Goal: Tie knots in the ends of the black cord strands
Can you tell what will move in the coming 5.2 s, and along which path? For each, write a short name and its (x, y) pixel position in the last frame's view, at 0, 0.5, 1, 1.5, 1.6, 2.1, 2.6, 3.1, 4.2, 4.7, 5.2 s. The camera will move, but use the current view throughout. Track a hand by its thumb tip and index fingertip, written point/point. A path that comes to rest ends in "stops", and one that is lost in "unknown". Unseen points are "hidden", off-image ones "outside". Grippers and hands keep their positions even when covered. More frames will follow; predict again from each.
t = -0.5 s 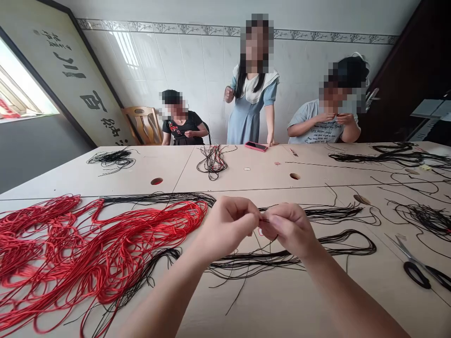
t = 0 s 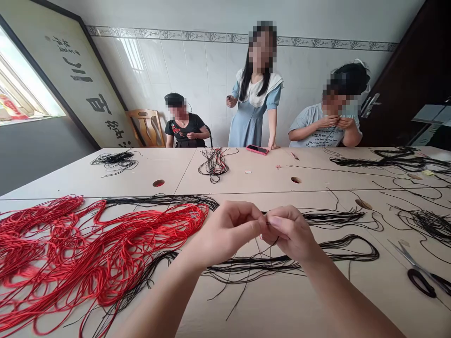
thin black cord strand: (266, 220) (257, 214) (264, 219) (250, 204) (250, 203) (251, 208) (254, 209) (257, 217) (256, 221) (258, 214) (259, 219)
left hand: (266, 225)/(267, 234) (255, 215)/(250, 227) (259, 220)/(253, 233) (248, 198)/(243, 212) (248, 197)/(244, 210) (248, 201)/(243, 215) (246, 205)/(239, 218) (257, 213)/(252, 226) (253, 222)/(252, 231) (253, 217)/(259, 214) (250, 214)/(254, 219)
right hand: (268, 221)/(286, 238) (261, 212)/(262, 223) (272, 213)/(301, 220) (273, 192)/(273, 201) (263, 206)/(263, 214) (263, 205)/(260, 213) (269, 200)/(298, 213) (271, 226)/(271, 218) (258, 219)/(260, 225) (258, 216)/(257, 216) (258, 213)/(258, 224)

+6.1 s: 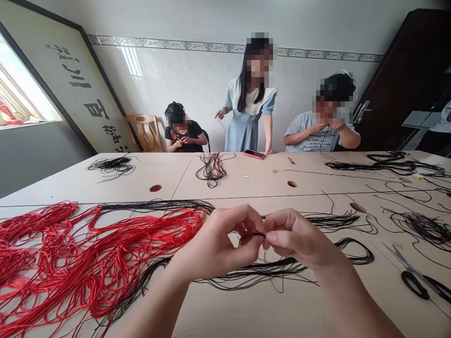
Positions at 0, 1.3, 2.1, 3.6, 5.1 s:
left hand: (256, 243)/(262, 239) (255, 238)/(252, 255) (258, 242)/(256, 256) (257, 229)/(250, 247) (255, 223)/(251, 232)
right hand: (267, 238)/(267, 250) (265, 241)/(272, 254) (269, 249)/(285, 249) (264, 234)/(268, 244) (272, 231)/(275, 236)

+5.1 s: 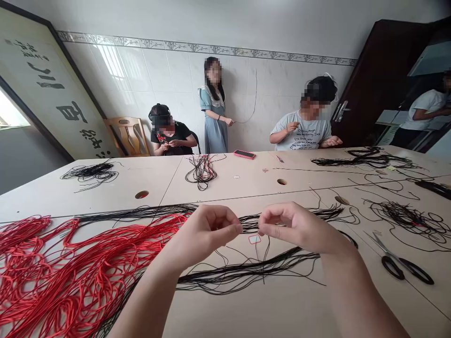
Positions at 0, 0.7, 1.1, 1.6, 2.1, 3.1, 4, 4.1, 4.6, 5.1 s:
thin black cord strand: (250, 231) (252, 242) (251, 235) (240, 217) (233, 219) (241, 221) (248, 233) (248, 238) (247, 235) (250, 229)
left hand: (244, 225)/(240, 234) (246, 240)/(241, 249) (246, 239)/(239, 249) (235, 218)/(231, 227) (232, 213)/(227, 223) (240, 220)/(237, 228) (250, 237)/(245, 240) (250, 240)/(245, 245) (248, 238)/(245, 247) (250, 233)/(245, 244)
right hand: (261, 232)/(264, 236) (264, 248)/(265, 248) (259, 232)/(261, 238) (251, 217)/(250, 212) (239, 229)/(238, 228) (252, 225)/(250, 229) (250, 235)/(251, 238) (250, 238)/(252, 241) (251, 230)/(250, 237) (253, 226)/(255, 233)

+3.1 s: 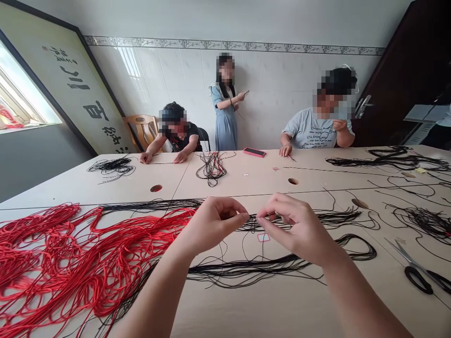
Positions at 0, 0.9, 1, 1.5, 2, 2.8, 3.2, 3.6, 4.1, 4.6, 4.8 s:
thin black cord strand: (252, 217) (259, 229) (258, 234) (258, 231) (261, 225) (258, 214) (253, 209) (252, 209) (252, 208) (252, 212) (248, 208)
left hand: (251, 216)/(248, 223) (261, 233)/(255, 236) (262, 236)/(255, 240) (259, 234)/(256, 242) (261, 229)/(256, 239) (253, 211)/(249, 218) (250, 206)/(248, 212) (252, 205)/(249, 212) (248, 206)/(243, 214) (250, 209)/(248, 217) (246, 206)/(242, 213)
right hand: (264, 222)/(261, 226) (261, 232)/(262, 234) (261, 234)/(263, 238) (262, 227)/(261, 233) (265, 222)/(266, 230) (266, 213)/(269, 219) (254, 220)/(251, 217) (256, 215)/(254, 217) (265, 209)/(261, 207) (249, 232)/(246, 219) (252, 233)/(255, 232)

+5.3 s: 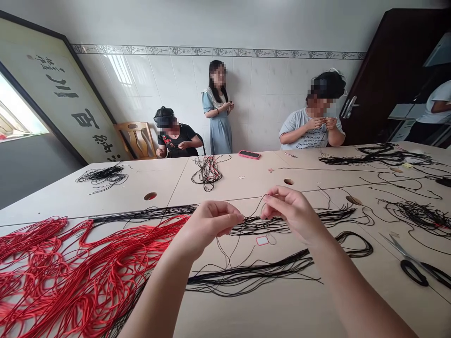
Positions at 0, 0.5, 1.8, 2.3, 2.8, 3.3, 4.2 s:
thin black cord strand: (252, 214) (243, 218) (239, 213) (234, 205) (239, 200) (238, 198) (245, 211)
left hand: (244, 217)/(240, 225) (242, 216)/(240, 225) (234, 209)/(232, 218) (221, 199)/(212, 211) (221, 199)/(209, 211) (220, 199)/(209, 210) (241, 204)/(232, 219)
right hand: (264, 197)/(266, 203) (250, 210)/(242, 207) (245, 238)/(246, 241) (312, 235)/(311, 249) (398, 217)/(376, 221) (440, 168)/(412, 172) (244, 226)/(248, 245)

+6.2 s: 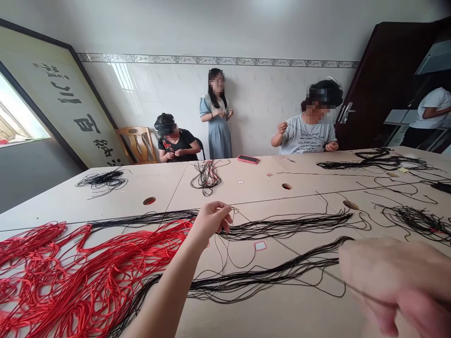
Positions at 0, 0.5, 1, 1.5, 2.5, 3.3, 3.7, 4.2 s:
thin black cord strand: (233, 214) (228, 220) (232, 217) (244, 224) (262, 232) (244, 212) (243, 214) (247, 228)
left hand: (234, 207)/(230, 213) (227, 203)/(223, 207) (231, 203)/(229, 206) (243, 213)/(242, 222) (272, 251)/(266, 258) (245, 209)/(244, 215) (239, 209)/(239, 215) (249, 226)/(247, 238)

